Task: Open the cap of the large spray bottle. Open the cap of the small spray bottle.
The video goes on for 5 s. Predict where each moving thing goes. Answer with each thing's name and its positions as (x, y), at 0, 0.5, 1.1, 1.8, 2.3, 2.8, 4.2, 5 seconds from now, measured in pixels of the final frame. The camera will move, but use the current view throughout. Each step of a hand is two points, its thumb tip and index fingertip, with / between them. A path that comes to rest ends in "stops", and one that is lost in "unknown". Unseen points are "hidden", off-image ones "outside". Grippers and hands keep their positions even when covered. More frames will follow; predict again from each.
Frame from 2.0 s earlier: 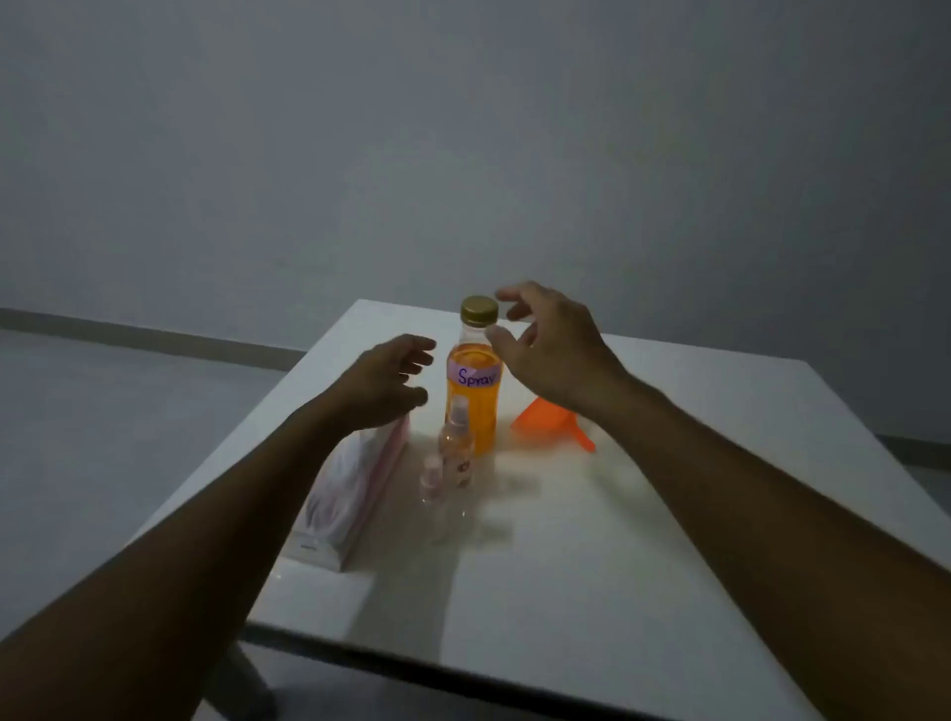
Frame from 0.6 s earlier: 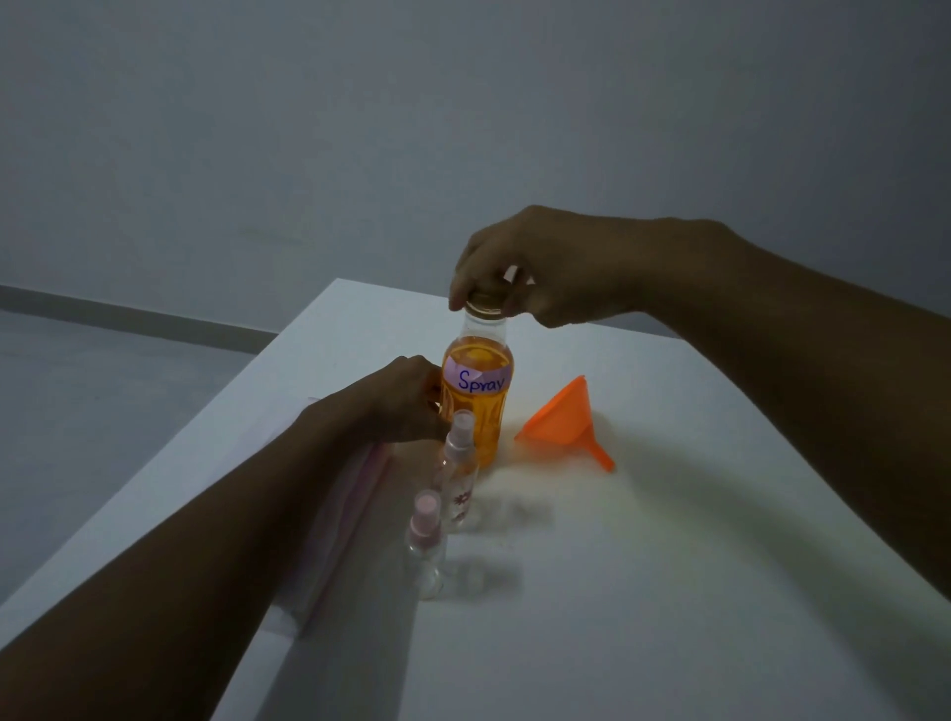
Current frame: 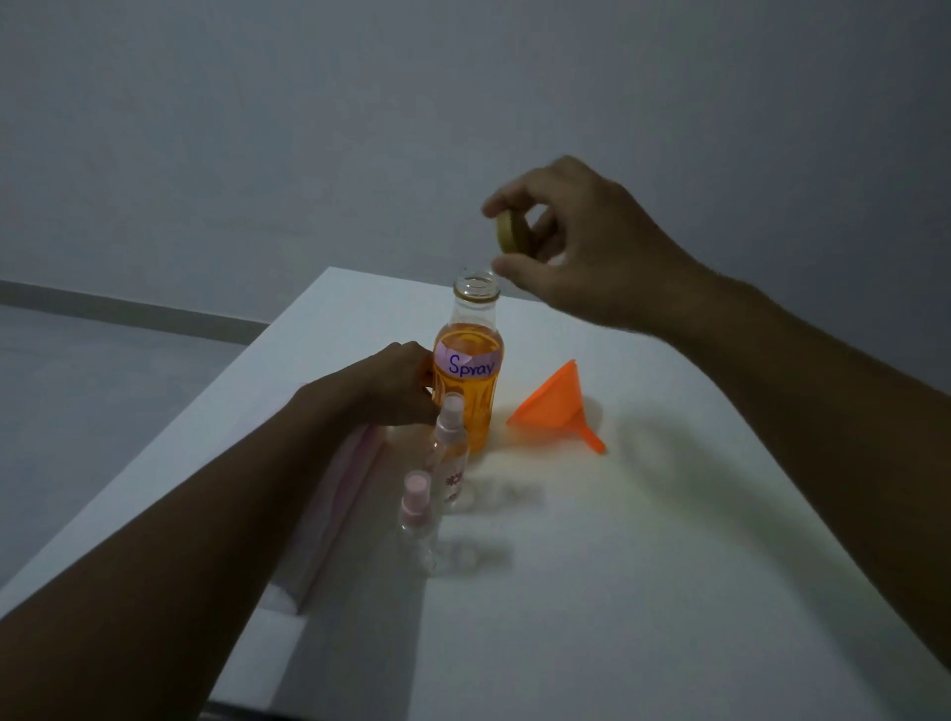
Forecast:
gold bottle cap: (511, 232) (547, 469) (539, 471) stops
small clear bottle with red pattern: (449, 467) (449, 467) (454, 439) (669, 542) (694, 549) (701, 556) (886, 572) outside
pink spray pump with long tube: (452, 413) (452, 413) (451, 392) (756, 537) (796, 546) (809, 566) outside outside
left hand: (466, 415)/(464, 389) (403, 398)/(418, 373) (458, 441)/(461, 398) (726, 587)/(688, 495) (737, 574)/(718, 518) (737, 594)/(718, 524) (916, 625)/(871, 563) outside/(936, 550)
right hand: (496, 266)/(490, 212) (525, 479)/(543, 459) (583, 497)/(582, 475) (774, 533)/(737, 497) (763, 566)/(758, 525) (768, 597)/(752, 510) outside outside

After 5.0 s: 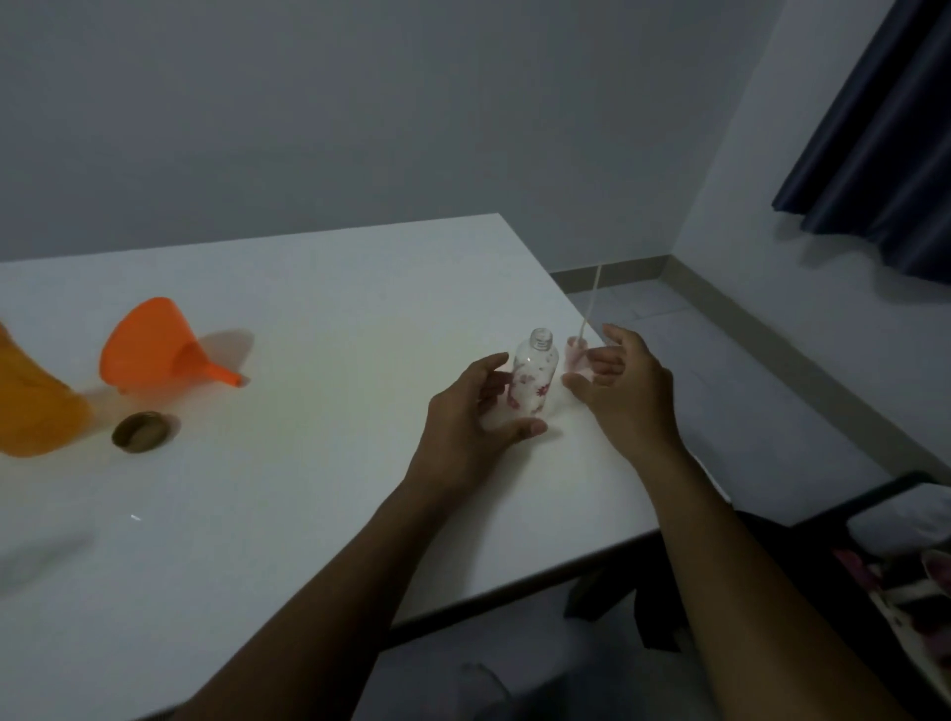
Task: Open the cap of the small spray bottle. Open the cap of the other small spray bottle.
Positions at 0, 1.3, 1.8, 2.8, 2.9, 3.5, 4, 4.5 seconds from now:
small plain clear bottle: hidden (153, 489) (244, 470) (273, 482) (273, 481) (333, 442) (349, 446) (347, 457)
pink spray pump with short tube: hidden (191, 451) (282, 443) (322, 451) (338, 431) (412, 390) stops
left hand: (542, 428)/(506, 360) (174, 504)/(167, 463) (239, 488)/(249, 446) (263, 504)/(279, 456) (263, 501)/(277, 458) (349, 473)/(338, 432) (370, 486)/(351, 430) (167, 481)/(170, 441)
right hand: (569, 370)/(602, 331) (259, 481)/(278, 441) (270, 459)/(266, 434) (325, 461)/(306, 440) (348, 427)/(327, 412) (410, 387)/(411, 367) (400, 403)/(418, 358) (374, 538)/(363, 534)

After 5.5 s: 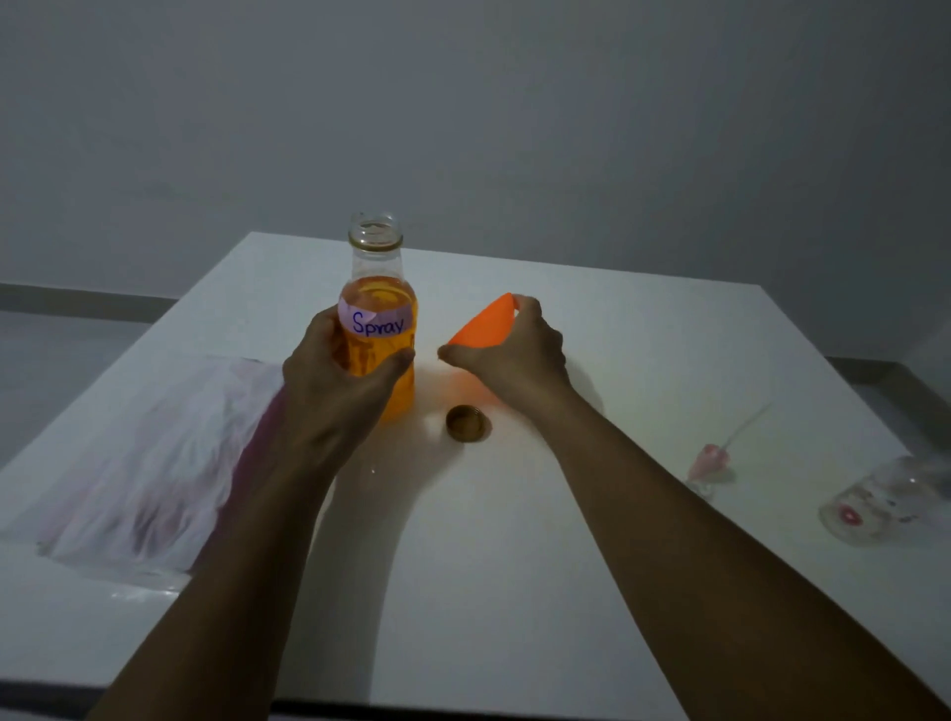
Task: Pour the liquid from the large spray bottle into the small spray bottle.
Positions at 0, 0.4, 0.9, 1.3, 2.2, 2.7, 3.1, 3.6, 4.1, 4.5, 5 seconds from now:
large glass bottle labelled Spray: (377, 324) (390, 346) (529, 414) (558, 404) (595, 348) (595, 348) (592, 345) (596, 343) stops
orange funnel: (486, 327) (635, 285) (762, 399) (749, 414) (755, 414) (750, 413) stops
left hand: (408, 340)/(356, 303) (425, 379)/(381, 325) (557, 455)/(507, 375) (569, 451)/(525, 354) (562, 408)/(583, 289) (542, 398)/(589, 285) (536, 390)/(585, 280) (538, 384)/(593, 276) stops
right hand: (440, 344)/(517, 289) (640, 309)/(688, 240) (817, 454)/(799, 350) (785, 478)/(790, 361) (791, 491)/(789, 363) (786, 490)/(784, 363) (780, 488)/(780, 362) (783, 485)/(775, 362) (782, 485)/(774, 363) (775, 482)/(774, 363) (784, 482)/(778, 360)

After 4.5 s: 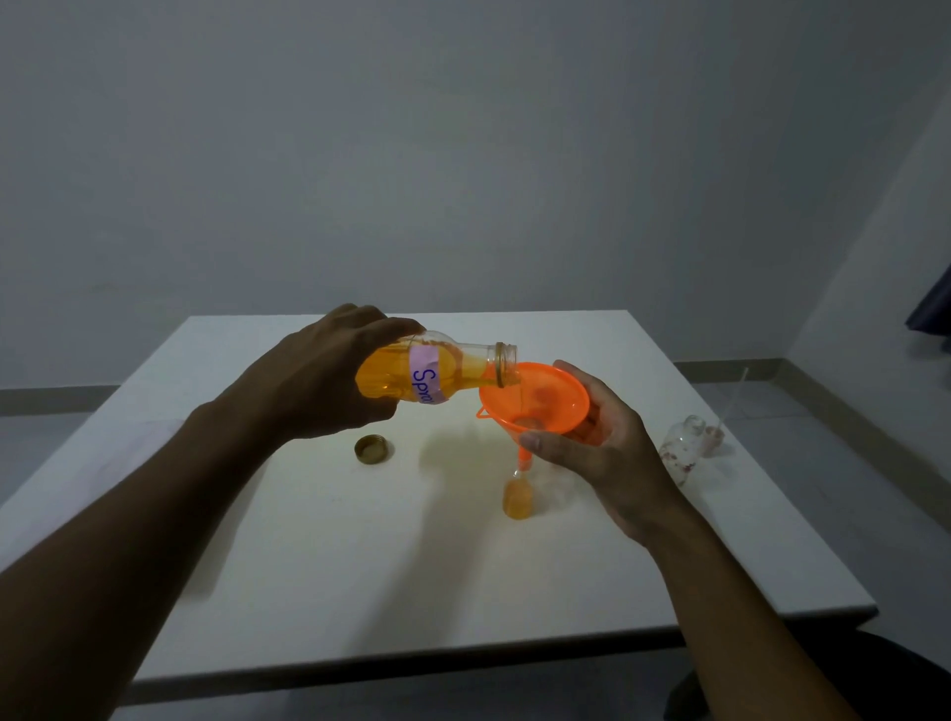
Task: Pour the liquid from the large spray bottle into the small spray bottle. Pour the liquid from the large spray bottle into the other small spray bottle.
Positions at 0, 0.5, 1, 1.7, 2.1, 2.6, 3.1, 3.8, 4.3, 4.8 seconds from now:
large glass bottle labelled Spray: (418, 370) (419, 370) (420, 370) (420, 369) (419, 370) (416, 386) (412, 396) (542, 344) (598, 339) (612, 337)
orange funnel: (533, 403) (533, 403) (534, 403) (535, 402) (535, 400) (538, 393) (537, 392) (737, 330) (741, 355) (728, 374)
left hand: (393, 406)/(418, 326) (394, 403)/(420, 325) (393, 404)/(419, 325) (393, 403)/(422, 325) (396, 408)/(419, 325) (420, 432)/(411, 356) (420, 436)/(408, 364) (554, 383)/(533, 312) (610, 376)/(588, 308) (590, 375)/(605, 301)
right hand: (527, 441)/(551, 367) (531, 440)/(553, 365) (529, 441)/(551, 366) (532, 440)/(553, 365) (533, 438)/(554, 365) (536, 427)/(558, 352) (536, 426)/(559, 349) (729, 356)/(754, 306) (737, 380)/(764, 327) (722, 396)/(751, 343)

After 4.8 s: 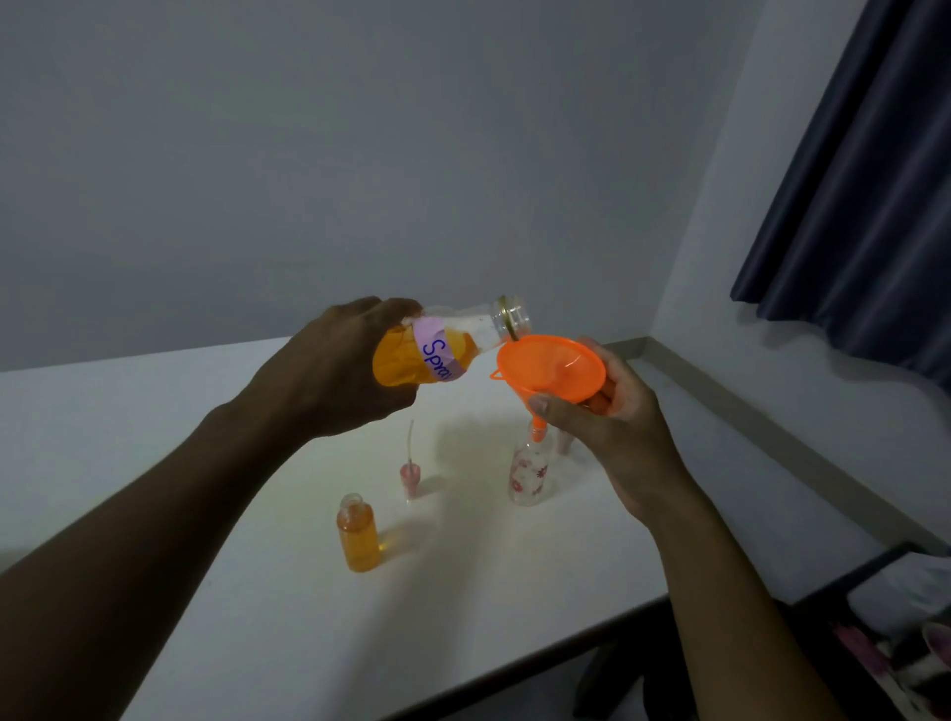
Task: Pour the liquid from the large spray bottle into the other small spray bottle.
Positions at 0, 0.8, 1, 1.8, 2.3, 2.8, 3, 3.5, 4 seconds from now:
large glass bottle labelled Spray: (431, 348) (436, 341) (438, 341) (443, 342) stops
left hand: (412, 394)/(419, 310) (404, 380)/(430, 298) (406, 377)/(432, 294) (410, 378)/(437, 298) (411, 378)/(436, 297) (409, 374)/(436, 293) (409, 376)/(437, 292) (409, 373)/(439, 289) (413, 372)/(443, 287)

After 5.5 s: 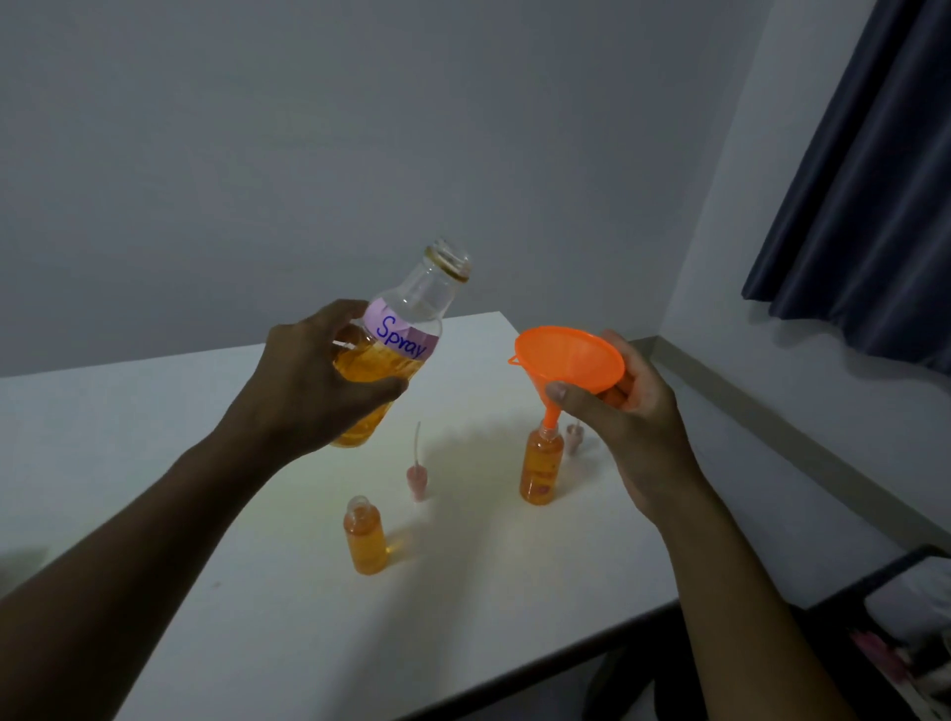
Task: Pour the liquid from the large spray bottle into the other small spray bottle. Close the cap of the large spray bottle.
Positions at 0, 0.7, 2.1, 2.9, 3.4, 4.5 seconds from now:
large glass bottle labelled Spray: (394, 342) (174, 358) (59, 465) (74, 460) (79, 462) (90, 459)
gold bottle cap: hidden (190, 522) (190, 522) (32, 335) (32, 370) (35, 366)
orange funnel: (566, 364) (388, 310) (174, 457) stops
left hand: (408, 380)/(379, 309) (208, 394)/(153, 333) (92, 471)/(16, 440) (106, 493)/(65, 467) (103, 498)/(66, 467) (109, 500)/(85, 475)
right hand: (562, 387)/(605, 326) (365, 334)/(444, 276) (181, 480)/(194, 450) outside/(2, 329) (53, 375)/outside outside/(61, 367)

